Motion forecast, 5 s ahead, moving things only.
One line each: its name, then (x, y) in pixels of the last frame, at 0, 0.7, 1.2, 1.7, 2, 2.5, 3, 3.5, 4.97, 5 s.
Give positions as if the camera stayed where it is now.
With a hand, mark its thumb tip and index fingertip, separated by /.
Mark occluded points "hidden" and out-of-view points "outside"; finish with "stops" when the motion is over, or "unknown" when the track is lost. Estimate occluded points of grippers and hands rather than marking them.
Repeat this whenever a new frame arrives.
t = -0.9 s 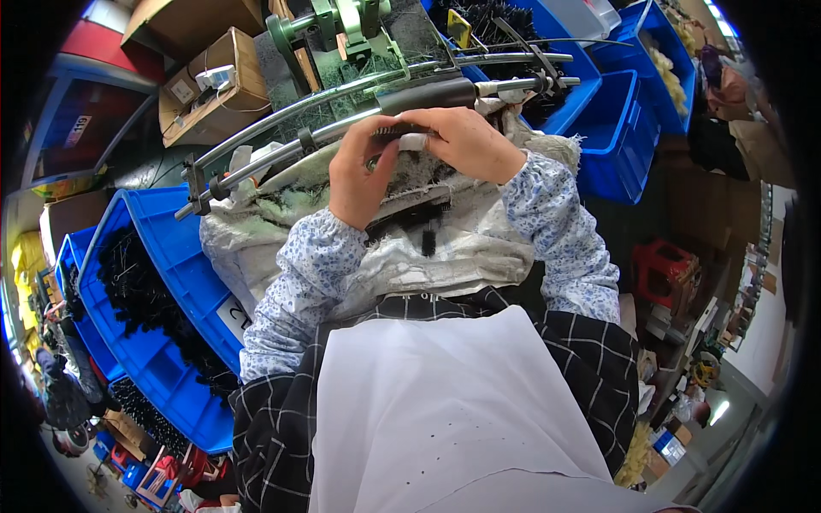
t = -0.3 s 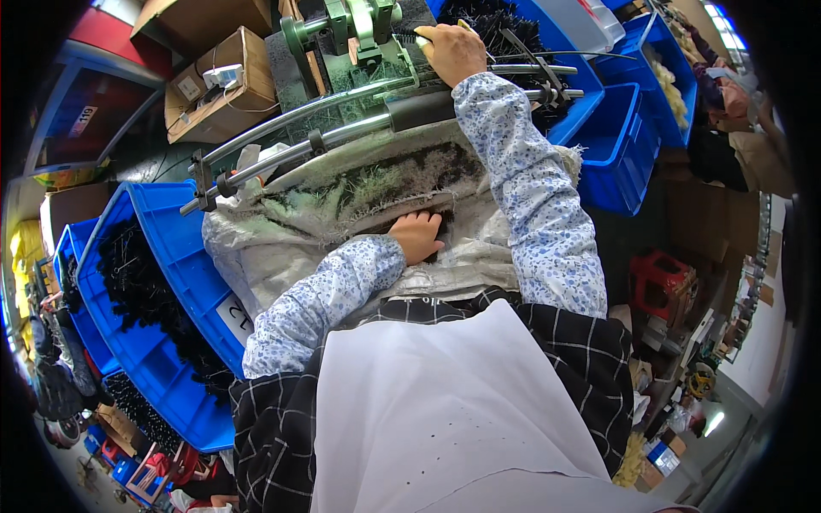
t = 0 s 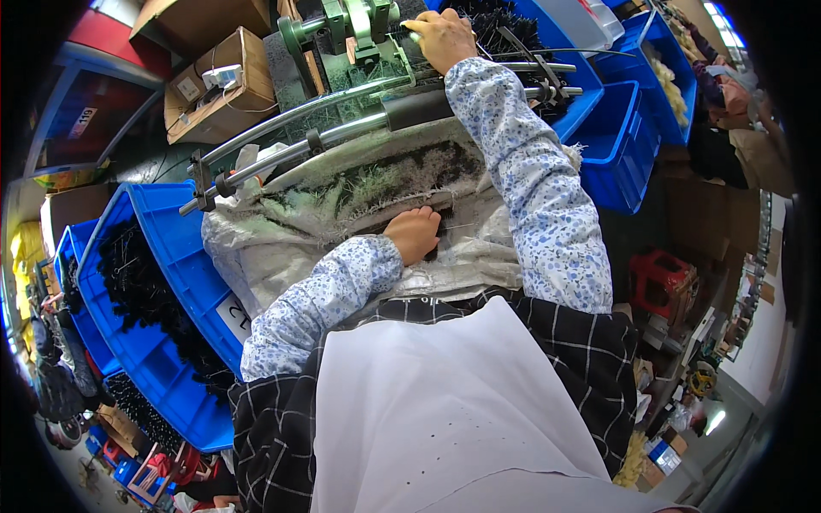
small black bristle brush: hidden (429, 231) (411, 179) (409, 132) (414, 37) (404, 38) (410, 32) hidden hidden hidden
small black bristle brush: hidden hidden hidden hidden hidden hidden (423, 224) (397, 206) (410, 34) (408, 33)
left hand: (437, 242)/(431, 225) (423, 255)/(427, 234) (402, 191)/(410, 167) (400, 148)/(393, 121) (417, 214)/(421, 199) (413, 238)/(421, 221) (419, 239)/(418, 223) (405, 218)/(406, 194) (439, 236)/(438, 215) (440, 238)/(438, 215)
right hand: (417, 35)/(408, 22) (379, 51)/(384, 42) (444, 25)/(445, 24) (425, 142)/(408, 123) (436, 39)/(427, 31) (426, 37)/(418, 26) (428, 41)/(431, 20) (380, 51)/(382, 37) (430, 37)/(431, 29) (427, 36)/(428, 28)

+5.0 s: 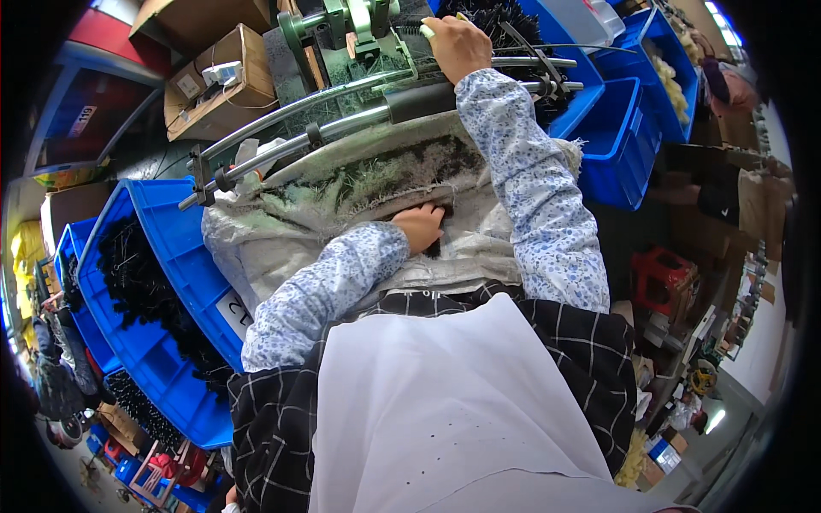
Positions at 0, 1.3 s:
left hand: (441, 233)/(439, 210) (453, 233)/(459, 209)
right hand: (428, 31)/(428, 23) (414, 30)/(406, 15)

